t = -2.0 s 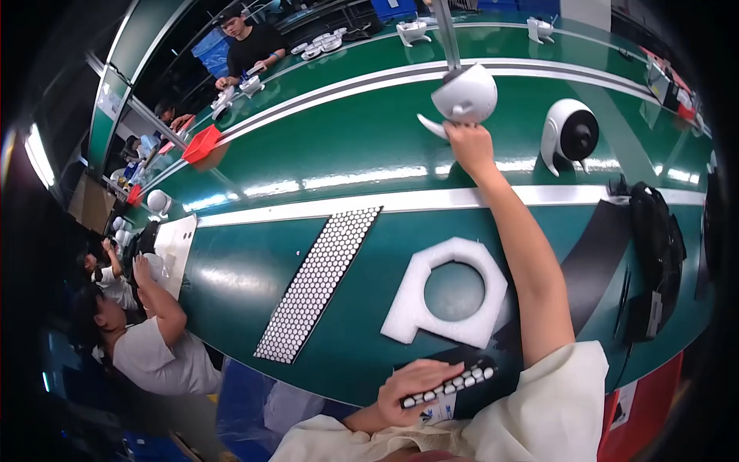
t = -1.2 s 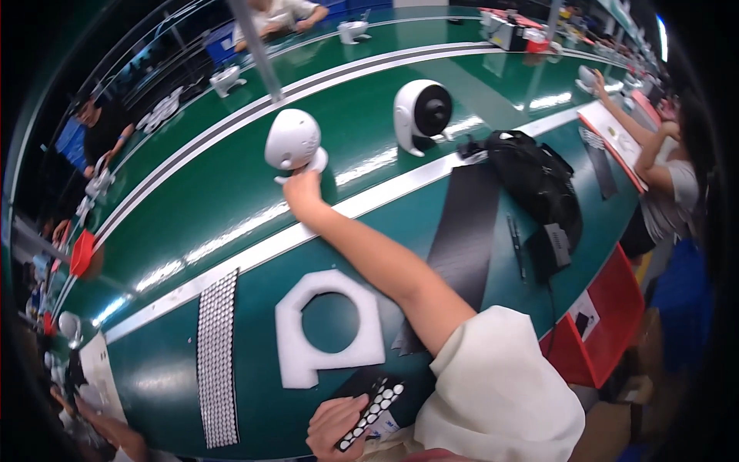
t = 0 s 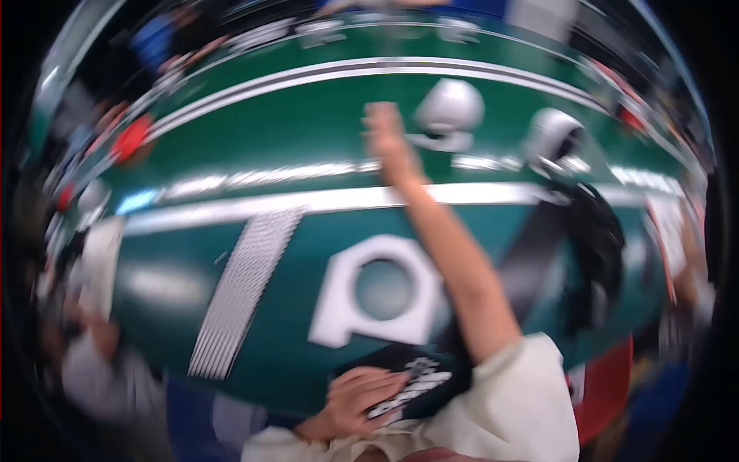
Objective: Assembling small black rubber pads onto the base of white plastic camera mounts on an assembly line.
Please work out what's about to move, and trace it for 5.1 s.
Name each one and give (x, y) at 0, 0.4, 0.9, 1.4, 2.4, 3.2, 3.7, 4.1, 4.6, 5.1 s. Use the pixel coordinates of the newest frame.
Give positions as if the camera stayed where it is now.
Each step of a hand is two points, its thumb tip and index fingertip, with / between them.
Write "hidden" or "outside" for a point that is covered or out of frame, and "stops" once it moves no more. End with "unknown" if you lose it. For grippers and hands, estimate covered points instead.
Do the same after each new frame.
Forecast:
folded black sheet of adhesive pads: (413, 387) (409, 389) (421, 371) (413, 379) (404, 375) (415, 374) (413, 373) (413, 372) (419, 370) (419, 370)
left hand: (398, 404)/(399, 381) (409, 402)/(407, 384) (408, 401)/(415, 366) (394, 406)/(400, 372) (387, 395)/(398, 373) (399, 404)/(404, 369) stops
right hand: (379, 140)/(371, 113) (363, 149)/(366, 144) (376, 144)/(375, 140) (360, 156)/(361, 155) (357, 150)/(362, 148) (381, 146)/(382, 143) (387, 150)/(391, 145) (400, 143)/(405, 137) (385, 145)/(381, 135) (372, 151)/(368, 144)

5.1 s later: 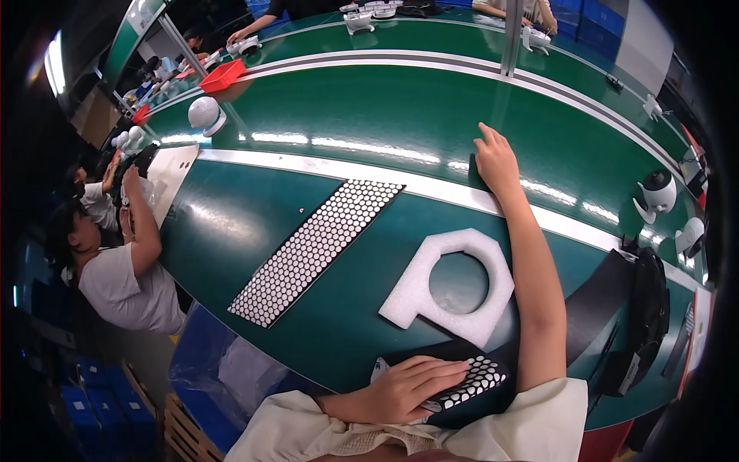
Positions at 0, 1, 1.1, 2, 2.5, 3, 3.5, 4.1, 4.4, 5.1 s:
right hand: (482, 152)/(480, 144) (501, 154)/(504, 148) (501, 154)/(504, 149) (529, 155)/(536, 149) (539, 149)/(549, 143) (535, 135)/(535, 132) (532, 150)/(536, 147) (534, 147)/(539, 143) (531, 146)/(535, 143) (545, 148)/(545, 146)

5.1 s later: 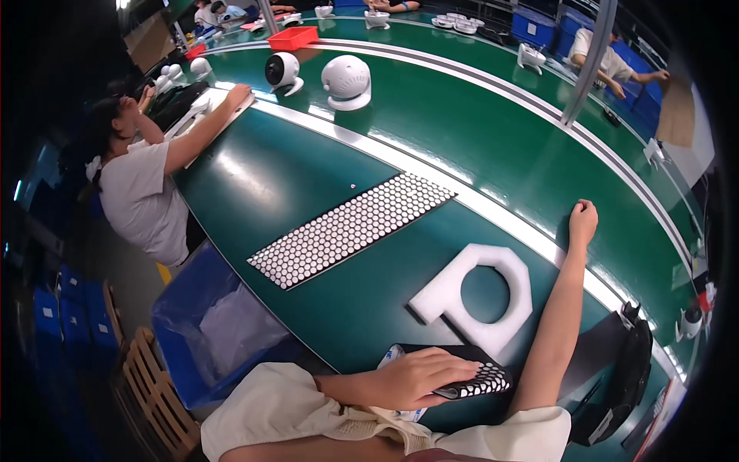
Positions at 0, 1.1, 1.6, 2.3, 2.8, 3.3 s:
right hand: (581, 203)/(580, 202) (582, 203)/(581, 211) (596, 214)/(595, 219) (588, 220)/(597, 224) stops

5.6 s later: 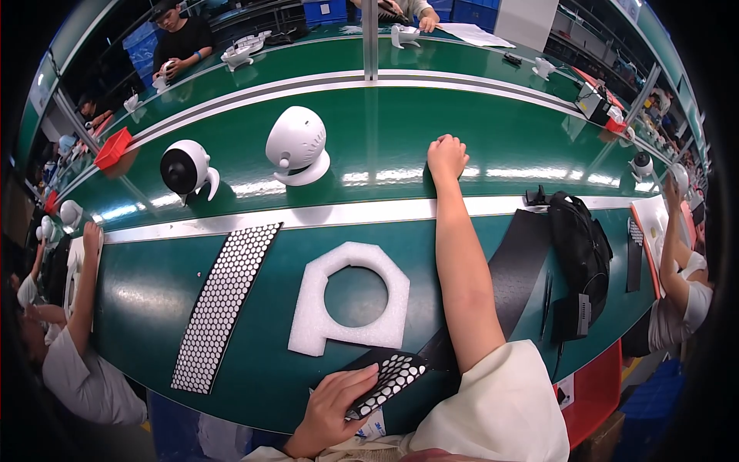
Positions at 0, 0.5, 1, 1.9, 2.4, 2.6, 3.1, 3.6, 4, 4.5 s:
white round camera with curved base: (297, 143) (297, 143) (297, 143) (297, 143) (297, 143) (297, 143) (419, 136) (428, 137) (438, 87) (318, 294)
folded black sheet of adhesive pads: (387, 380) (387, 381) (387, 381) (386, 381) (386, 381) (386, 380) (386, 381) (386, 380) (388, 380) (330, 400)

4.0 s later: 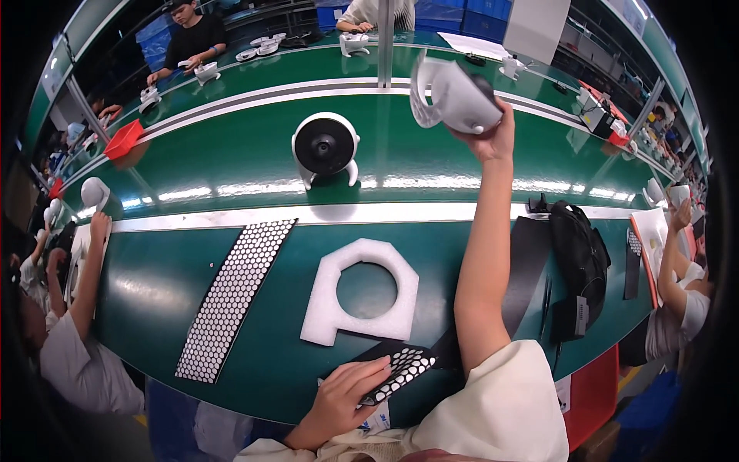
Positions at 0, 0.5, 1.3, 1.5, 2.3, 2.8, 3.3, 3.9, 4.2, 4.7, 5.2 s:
white round camera with curved base: (457, 97) (343, 286) (368, 288) (368, 288) (368, 288) (368, 288) (368, 288) (368, 288) (368, 288) (368, 288) (353, 291)
folded black sheet of adhesive pads: (398, 370) (344, 387) (390, 359) (387, 360) (337, 355) (325, 375) (325, 370) (329, 371) (346, 370) (333, 382) (393, 365)
small black rubber pad: hidden hidden hidden hidden hidden hidden hidden (307, 323) (314, 306) (325, 277) (337, 249)
left hand: (378, 398)/(386, 370) (306, 388)/(324, 333) (370, 363)/(372, 345) (366, 364)/(367, 345) (302, 362)/(299, 335) (315, 369)/(294, 359) (321, 362)/(300, 356) (323, 365)/(311, 374) (358, 376)/(338, 373) (364, 379)/(343, 372) (399, 382)/(372, 375)
right hand: (495, 98)/(476, 90) (384, 194)/(345, 214) (384, 234)/(382, 229) (404, 290)/(412, 259) (368, 339)/(359, 289) (341, 361)/(335, 351) (364, 347)/(351, 337) (354, 366)/(317, 325) (345, 383)/(315, 356) (353, 380)/(332, 366) (347, 281)/(342, 246)

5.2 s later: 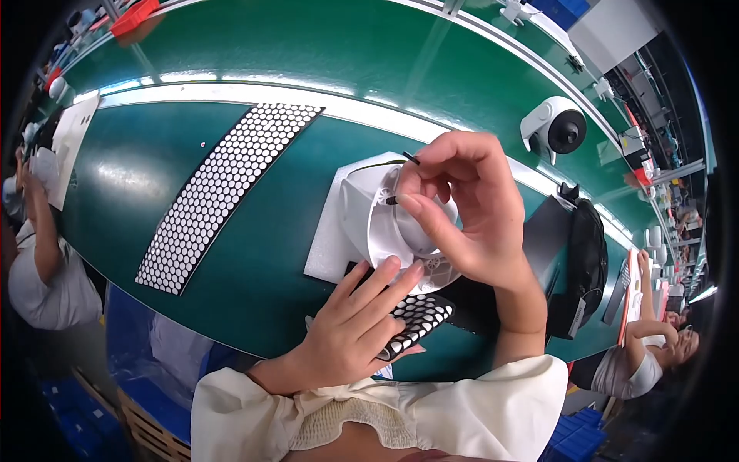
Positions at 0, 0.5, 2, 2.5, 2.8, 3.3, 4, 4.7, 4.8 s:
small black rubber pad: (391, 200) (383, 197) (381, 198) (373, 202) (381, 199) (381, 198) (356, 208) stops
small black rubber pad: (411, 158) (396, 164) (320, 111) (321, 137) (322, 130) (400, 159) (488, 200) (477, 203) (477, 202)
left hand: (418, 343)/(387, 328) (406, 327)/(390, 329) (417, 317)/(388, 322) (402, 312)/(383, 330) (425, 322)/(386, 323) (409, 311)/(389, 327) (411, 336)/(389, 319) unknown
right hand: (407, 206)/(425, 158) (397, 203)/(411, 160) (374, 174)/(342, 115) (370, 193)/(335, 135) (379, 188)/(337, 135) (383, 193)/(366, 114) (500, 196)/(492, 188) (492, 211)/(490, 203) (492, 222)/(492, 207)

